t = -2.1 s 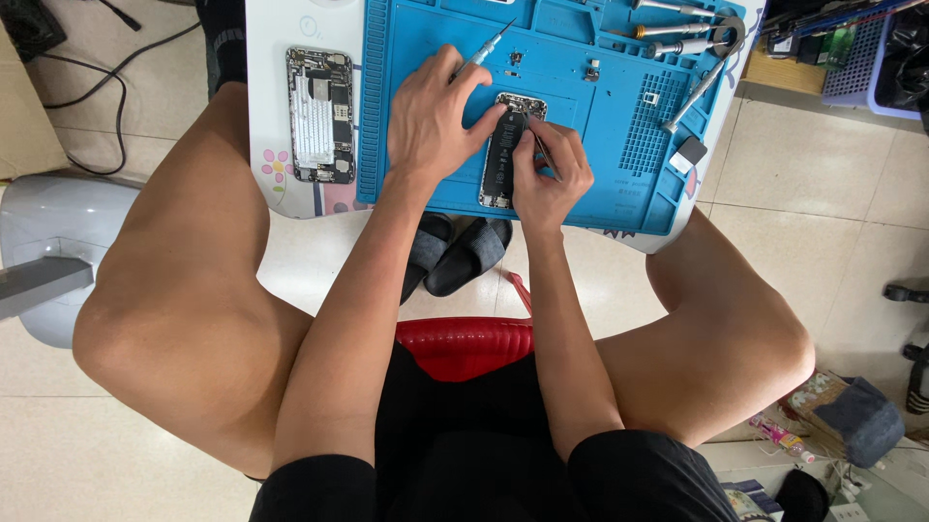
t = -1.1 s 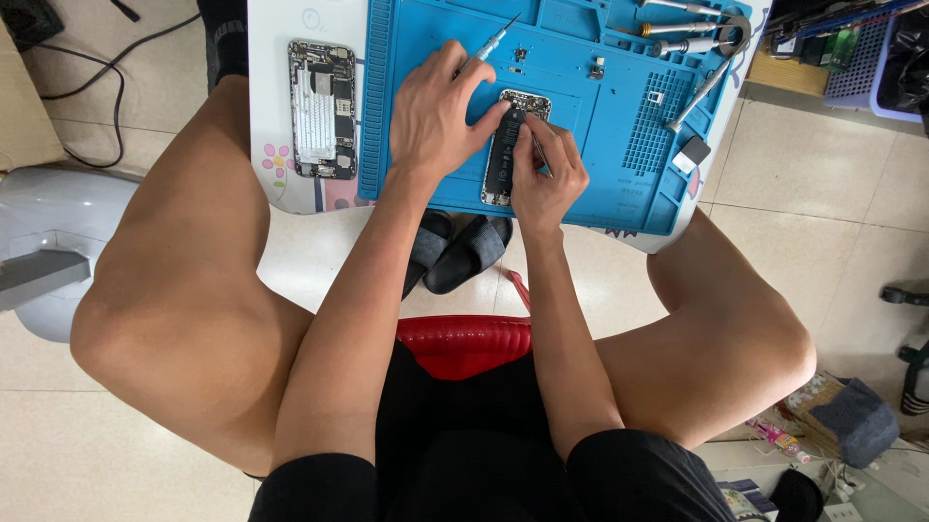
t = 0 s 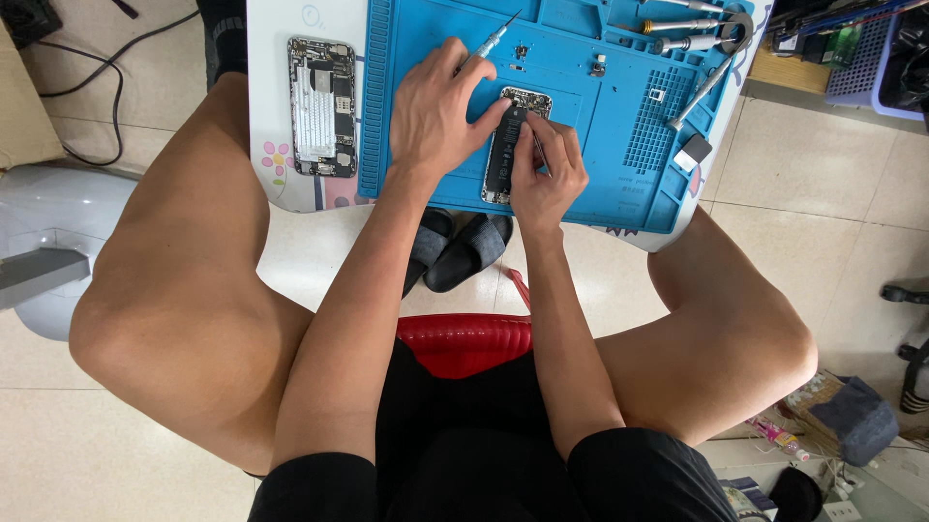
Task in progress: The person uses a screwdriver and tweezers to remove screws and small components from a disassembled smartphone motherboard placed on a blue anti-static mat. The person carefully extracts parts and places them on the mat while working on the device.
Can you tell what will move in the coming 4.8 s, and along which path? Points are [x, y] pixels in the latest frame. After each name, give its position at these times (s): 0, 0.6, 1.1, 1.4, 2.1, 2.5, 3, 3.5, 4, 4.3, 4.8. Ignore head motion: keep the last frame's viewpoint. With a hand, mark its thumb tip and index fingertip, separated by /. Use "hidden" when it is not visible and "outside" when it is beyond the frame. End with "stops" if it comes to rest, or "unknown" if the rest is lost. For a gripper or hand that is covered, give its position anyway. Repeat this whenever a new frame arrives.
curved metal tweezers: [540, 146] [540, 147] [545, 148] [538, 146] [535, 146] [535, 146] [535, 147] [543, 136] [557, 100] stops
right hand: [526, 128]/[524, 119] [527, 128]/[523, 120] [531, 130]/[527, 122] [526, 128]/[522, 122] [521, 127]/[520, 119] [521, 129]/[520, 120] [522, 130]/[520, 121] [533, 123]/[531, 108] [544, 92]/[544, 77] stops

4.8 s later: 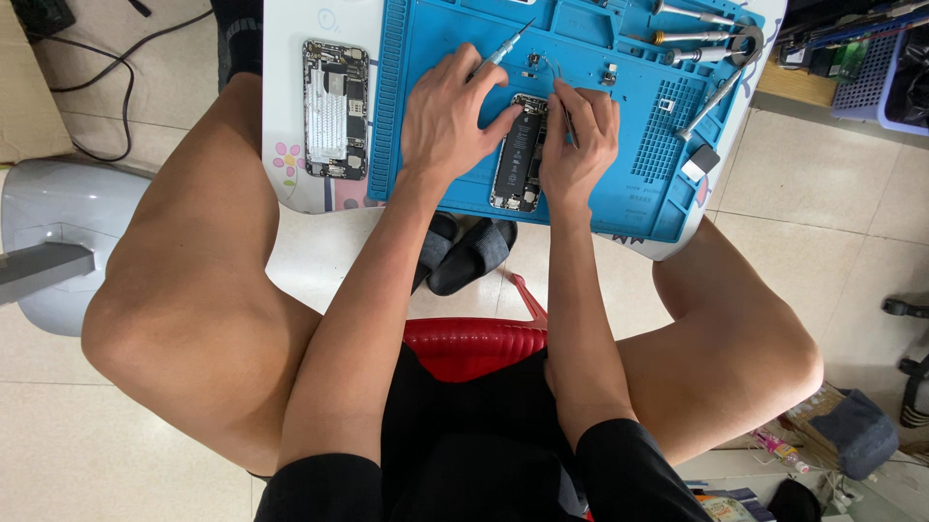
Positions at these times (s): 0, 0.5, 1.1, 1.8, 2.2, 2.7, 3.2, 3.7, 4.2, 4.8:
curved metal tweezers: [565, 109] [578, 110] [574, 108] [574, 106] [579, 107] [578, 107] [577, 107] [574, 107] [573, 106] [590, 110]
right hand: [551, 100]/[551, 86] [564, 101]/[565, 89] [558, 101]/[556, 88] [558, 98]/[558, 83] [563, 101]/[562, 85] [562, 100]/[561, 83] [561, 101]/[560, 84] [557, 103]/[558, 86] [556, 101]/[558, 84] [573, 104]/[579, 85]

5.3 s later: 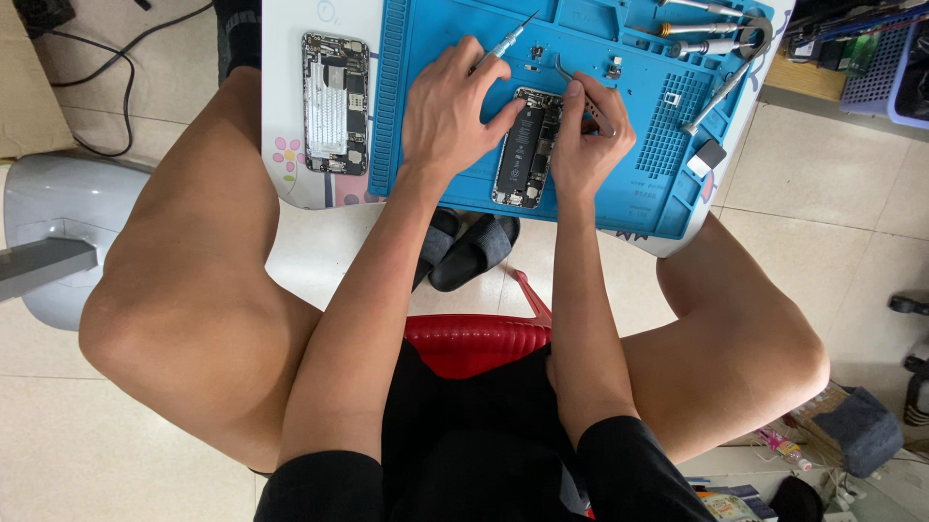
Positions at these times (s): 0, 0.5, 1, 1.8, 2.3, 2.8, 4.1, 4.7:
right hand: [572, 94]/[574, 78] [583, 98]/[578, 91] [585, 94]/[600, 83] [573, 93]/[574, 93] [572, 90]/[572, 89] stops

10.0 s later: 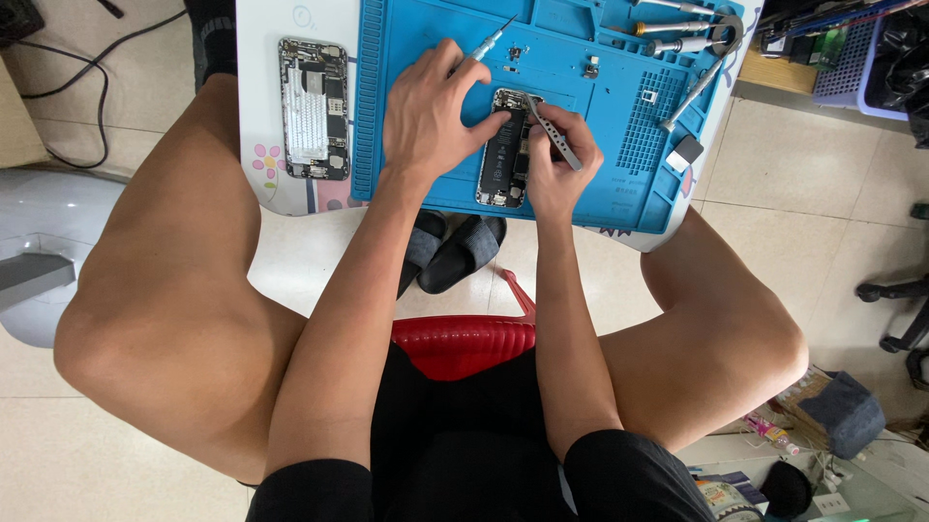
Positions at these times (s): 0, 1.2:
right hand: [544, 126]/[536, 109] [541, 104]/[534, 108]

